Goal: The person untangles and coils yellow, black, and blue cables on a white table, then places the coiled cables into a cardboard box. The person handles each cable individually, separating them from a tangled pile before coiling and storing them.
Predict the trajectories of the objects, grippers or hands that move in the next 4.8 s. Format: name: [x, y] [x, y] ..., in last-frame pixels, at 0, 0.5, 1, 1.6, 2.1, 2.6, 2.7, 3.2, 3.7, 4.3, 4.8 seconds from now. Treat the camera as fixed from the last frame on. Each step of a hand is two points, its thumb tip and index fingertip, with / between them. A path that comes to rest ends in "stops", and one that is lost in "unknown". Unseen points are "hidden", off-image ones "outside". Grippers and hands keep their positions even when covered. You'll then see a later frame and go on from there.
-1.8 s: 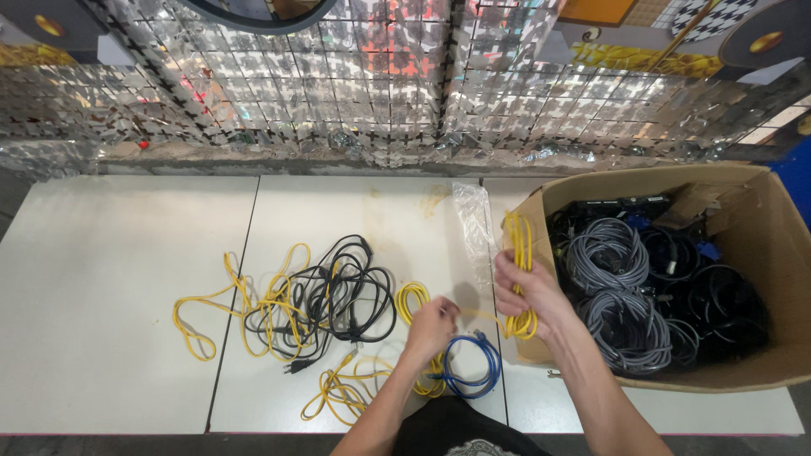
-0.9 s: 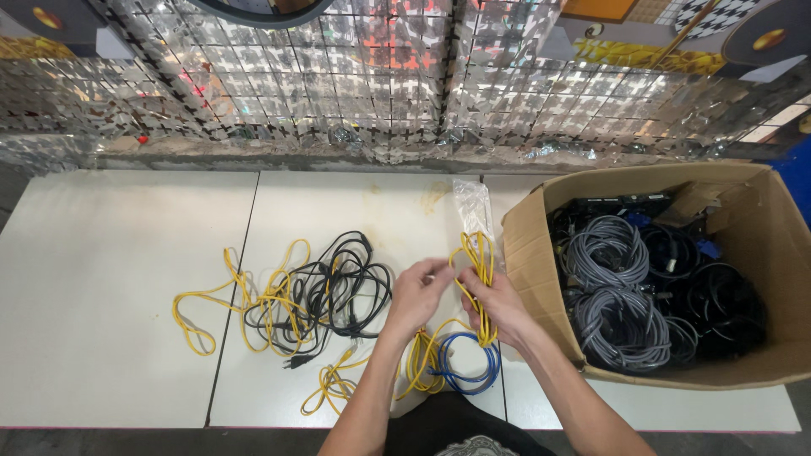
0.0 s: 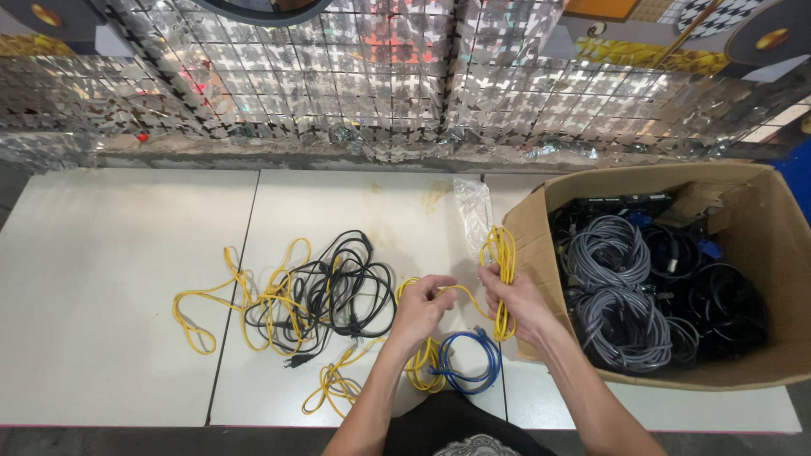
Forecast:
long yellow ethernet cable: [503, 282] [530, 263] [492, 286] [522, 263] [486, 296] [495, 291] [489, 293] [482, 303] [478, 304] [476, 295] [549, 253]
left hand: [453, 295]/[454, 286] [444, 326]/[442, 319] [459, 258]/[461, 263] [464, 342]/[462, 335] [453, 289]/[457, 286] [458, 293]/[460, 284] [462, 293]/[463, 286] [429, 269]/[436, 270] [450, 268]/[453, 264] [480, 250]/[465, 236] [514, 376]/[523, 328]
right hand: [482, 271]/[486, 277] [511, 251]/[517, 260] [462, 300]/[475, 296] [510, 242]/[508, 265] [470, 277]/[466, 294] [473, 284]/[478, 293] [468, 292]/[472, 298] [459, 303]/[460, 299] [450, 309]/[451, 295] [450, 294]/[459, 303] [546, 225]/[534, 244]

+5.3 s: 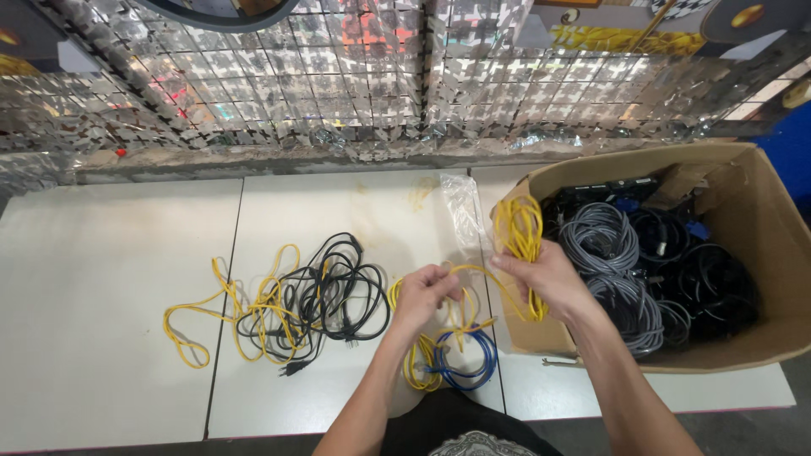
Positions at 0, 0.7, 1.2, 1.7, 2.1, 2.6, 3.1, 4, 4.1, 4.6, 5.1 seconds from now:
long yellow ethernet cable: [526, 256] [481, 275] [512, 260] [512, 259] [499, 269] [493, 274] [482, 283] [492, 267] [488, 269] [500, 268] [481, 280]
left hand: [456, 281]/[457, 280] [450, 250]/[459, 254] [454, 279]/[459, 278] [440, 268]/[443, 263] [452, 277]/[451, 269] [436, 261]/[441, 250] [463, 275]/[465, 271] [469, 271]/[472, 266] [470, 273]/[472, 270] [455, 279]/[454, 274] [457, 277]/[455, 268]
right hand: [495, 260]/[503, 260] [456, 292]/[456, 269] [485, 258]/[486, 250] [487, 253]/[490, 248] [470, 260]/[477, 262] [473, 269]/[467, 277] [458, 280]/[458, 278] [474, 261]/[475, 255] [469, 265]/[467, 260] [479, 250]/[485, 264] [459, 275]/[461, 267]

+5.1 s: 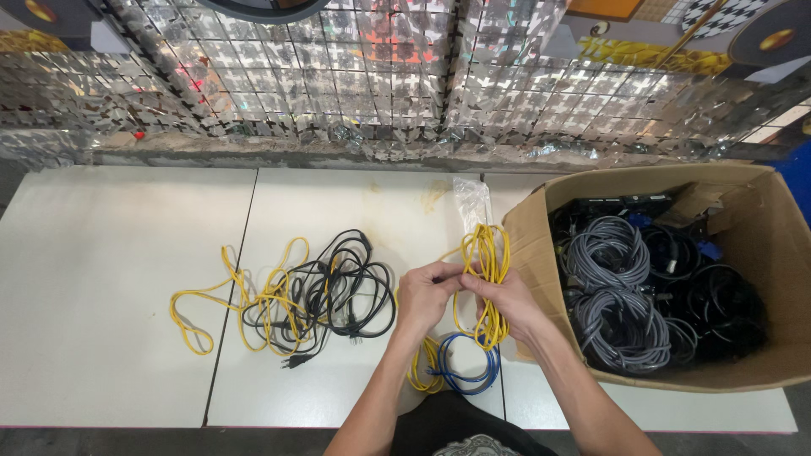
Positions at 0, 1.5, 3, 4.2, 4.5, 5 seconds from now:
long yellow ethernet cable: [487, 282] [494, 262] [430, 281] [458, 369] [440, 329] [434, 294]
left hand: [463, 278]/[461, 269] [481, 307]/[465, 265] [424, 299]/[412, 288] [457, 401]/[431, 380] [442, 355]/[420, 348] [432, 308]/[420, 310]
right hand: [465, 276]/[467, 268] [493, 243]/[477, 257] [443, 301]/[451, 297] [458, 353]/[454, 337] [446, 320]/[453, 313] [446, 325]/[458, 328]

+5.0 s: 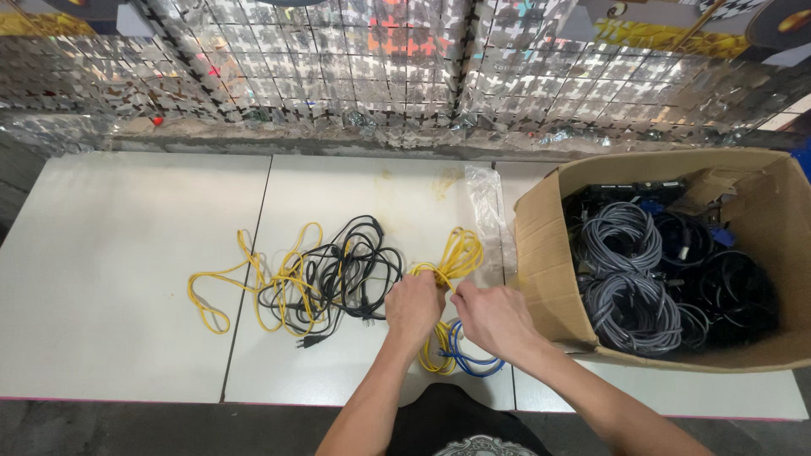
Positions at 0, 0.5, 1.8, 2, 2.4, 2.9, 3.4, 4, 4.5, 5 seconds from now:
long yellow ethernet cable: [446, 272] [460, 281] [447, 256] [453, 256] [457, 258] [453, 260] [466, 275] [480, 308] [462, 255] [454, 250]
left hand: [444, 286]/[432, 289] [467, 302]/[462, 301] [453, 273]/[432, 276] [457, 270]/[435, 269] [454, 275]/[435, 265] [459, 275]/[443, 274] [469, 292]/[456, 288] [487, 326]/[458, 317] [464, 265]/[450, 250] [455, 258]/[447, 249]
right hand: [458, 301]/[469, 306] [475, 299]/[462, 289] [473, 276]/[479, 267] [471, 273]/[460, 280] [469, 281]/[470, 284] [467, 286]/[469, 283] [480, 288]/[474, 292] [483, 297]/[479, 285] [491, 266]/[519, 241] [465, 266]/[443, 256]

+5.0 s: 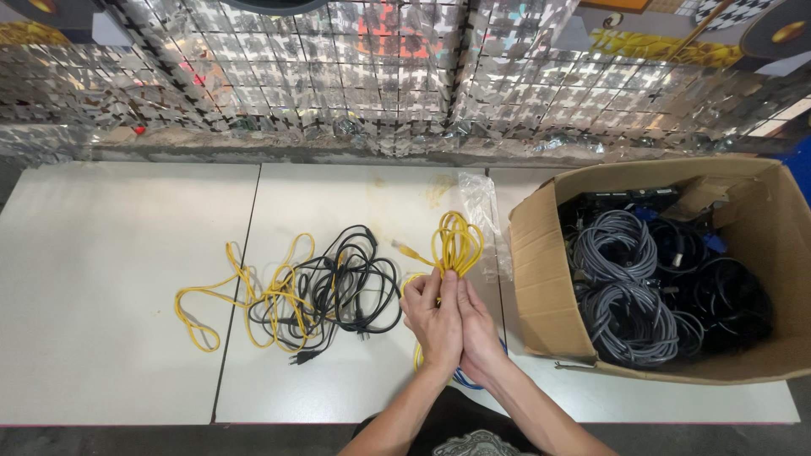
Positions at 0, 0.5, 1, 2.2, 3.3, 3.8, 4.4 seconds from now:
long yellow ethernet cable: [451, 267] [456, 276] [472, 283] [463, 279] [466, 301] [470, 305] [482, 315]
left hand: [452, 276]/[444, 266] [442, 275]/[438, 258] [454, 279]/[457, 275] [448, 278]/[452, 288] [472, 317]/[455, 283] [457, 329]/[458, 285] [454, 307]/[448, 298]
right hand: [462, 284]/[440, 274] [467, 269]/[446, 273] [486, 270]/[466, 289] [460, 296]/[470, 270] [472, 295]/[455, 286] [477, 301]/[459, 287] [496, 294]/[465, 302]

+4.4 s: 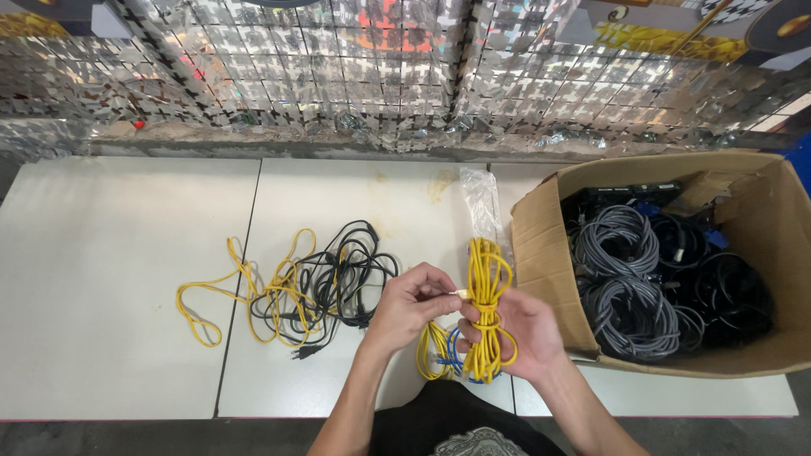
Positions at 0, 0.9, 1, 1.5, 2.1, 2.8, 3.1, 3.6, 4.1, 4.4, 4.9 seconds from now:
long yellow ethernet cable: [485, 308] [495, 291] [510, 291] [719, 266] [598, 237] [572, 245] hidden hidden hidden hidden hidden
small bundled yellow cable: [433, 342] [433, 342] [433, 342] [433, 342] [433, 342] [471, 313] [450, 328] [469, 282] [643, 228] [566, 247] [575, 221]
coiled blue ethernet cable: [466, 353] [466, 353] [466, 353] [466, 353] [466, 353] [466, 353] [466, 353] [466, 353] [466, 353] [466, 353] [457, 340]
left hand: [458, 300]/[452, 291] [485, 318]/[481, 290] [501, 315]/[498, 290] [596, 280]/[592, 271] [586, 255]/[584, 253] [451, 326]/[441, 323] [434, 336]/[424, 337] [451, 308]/[442, 298] [485, 298]/[480, 290] [453, 313]/[447, 307] [465, 372]/[465, 354]
right hand: [499, 287]/[469, 295] [491, 302]/[501, 268] [507, 306]/[522, 269] [709, 285]/[746, 250] [596, 252]/[609, 214] [575, 238]/[575, 223] [516, 288]/[511, 281] [449, 297]/[441, 293] [606, 230]/[617, 231] [556, 255]/[564, 247] [571, 266]/[569, 258]

